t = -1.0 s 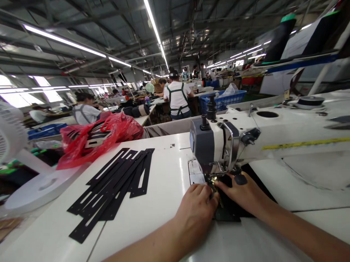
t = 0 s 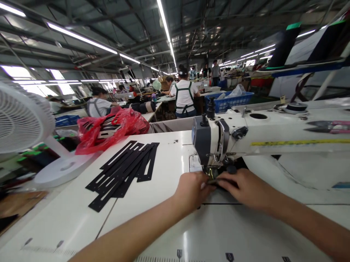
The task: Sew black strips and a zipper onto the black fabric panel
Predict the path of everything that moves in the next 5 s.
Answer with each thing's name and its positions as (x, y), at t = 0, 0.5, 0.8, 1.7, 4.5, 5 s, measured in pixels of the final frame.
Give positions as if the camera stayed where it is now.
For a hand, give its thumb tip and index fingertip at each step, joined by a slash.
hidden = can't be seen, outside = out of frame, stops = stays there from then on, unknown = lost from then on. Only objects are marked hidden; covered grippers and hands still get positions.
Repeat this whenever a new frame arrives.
black fabric panel with zipper and sewn-on strip: (230, 175) (238, 179) (239, 173) (235, 171) (248, 193) (248, 197)
left hand: (211, 187)/(208, 188) (212, 190)/(214, 191) (210, 186)/(210, 188) (208, 180)/(209, 182) (238, 227)/(240, 209) (244, 224)/(246, 210)
right hand: (221, 182)/(217, 187) (229, 196)/(214, 190) (226, 188)/(212, 183) (225, 178)/(212, 176) unknown

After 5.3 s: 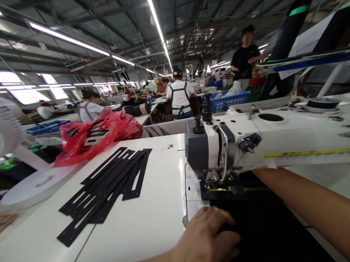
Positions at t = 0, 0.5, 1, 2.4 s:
left hand: (240, 245)/(238, 232) (205, 201)/(208, 196) (206, 200)/(209, 197) (206, 194)/(208, 196)

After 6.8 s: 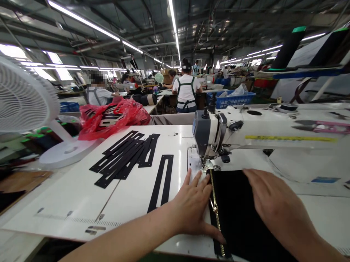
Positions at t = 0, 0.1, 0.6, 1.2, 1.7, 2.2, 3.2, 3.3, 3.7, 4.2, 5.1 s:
black fabric panel with gold zipper: (243, 211) (245, 210) (242, 209) (241, 210) (241, 212) (237, 205) (235, 202) (235, 203) (239, 202) (235, 186) (235, 178)
black slotted strip: (162, 182) (162, 182) (162, 182) (169, 207) (174, 199) (209, 203) (207, 199) (207, 200) (210, 198) (209, 187) (209, 181)
left hand: (231, 241)/(217, 182) (227, 240)/(214, 180) outside/(202, 225) (160, 231)/(173, 205) (168, 186)/(180, 175) (200, 200)/(204, 195) (193, 194)/(201, 186) (195, 194)/(202, 186) (198, 191)/(205, 186) (205, 179)/(208, 176) (206, 174)/(210, 170)
right hand: (250, 185)/(239, 170) (228, 195)/(217, 178) (217, 200)/(210, 178) (219, 195)/(213, 178) (216, 199)/(211, 180) (218, 198)/(208, 178) (211, 202)/(204, 180) (211, 202)/(204, 180) (218, 199)/(206, 182) (220, 190)/(208, 172) (220, 183)/(209, 166)

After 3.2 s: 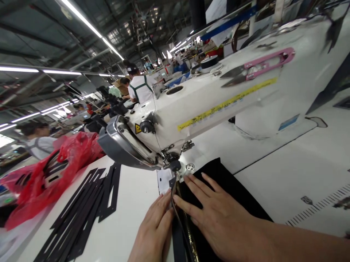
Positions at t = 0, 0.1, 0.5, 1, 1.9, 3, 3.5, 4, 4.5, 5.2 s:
black fabric panel with gold zipper: (219, 200) (220, 202) (221, 201) (210, 184) (206, 174) (218, 179) (209, 174) (205, 174) (204, 175) (209, 177)
black slotted strip: (183, 222) (184, 223) (184, 222) (181, 204) (178, 197) (185, 196) (181, 194) (176, 195) (174, 195) (180, 196)
left hand: (170, 220)/(178, 203) (171, 219)/(178, 203) (172, 215)/(181, 201) (176, 193)/(181, 186) (176, 185)/(181, 176) (173, 195)/(181, 181) (177, 187)/(181, 178) stops
right hand: (191, 220)/(175, 196) (192, 220)/(175, 195) (198, 211)/(179, 196) (199, 194)/(178, 182) (196, 186)/(174, 174) (192, 194)/(179, 175) (197, 189)/(177, 177) (197, 187)/(170, 176) (196, 188)/(169, 176) (197, 188)/(176, 178)

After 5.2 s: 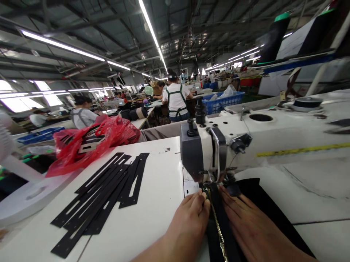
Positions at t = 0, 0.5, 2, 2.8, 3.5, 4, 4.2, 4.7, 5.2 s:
black fabric panel with gold zipper: (254, 217) (250, 215) (249, 198) (248, 201) (249, 198) (245, 188) (244, 185) stops
black slotted strip: (217, 224) (217, 218) (212, 198) (217, 206) (215, 204) (212, 194) (212, 192) stops
left hand: (210, 209)/(215, 202) (209, 205)/(212, 202) (202, 216)/(210, 209) (207, 215)/(215, 209) (212, 221)/(214, 221) (208, 205)/(211, 202) (207, 201)/(209, 199) (208, 199)/(209, 201) (205, 198)/(209, 200)
right hand: (232, 222)/(210, 199) (228, 208)/(210, 192) (222, 213)/(210, 200) (218, 182)/(220, 191) (239, 226)/(219, 221) (231, 204)/(218, 210) (227, 198)/(215, 200) (226, 194)/(217, 198) (224, 192)/(218, 195)

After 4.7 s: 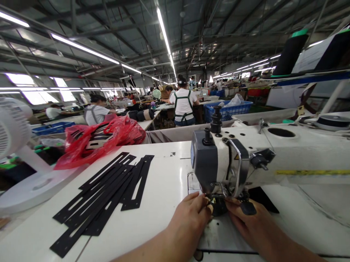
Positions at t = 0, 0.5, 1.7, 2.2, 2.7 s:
right hand: (234, 209)/(223, 212) (232, 207)/(224, 209) (231, 204)/(225, 208) (229, 203)/(227, 208) (230, 204)/(222, 204)

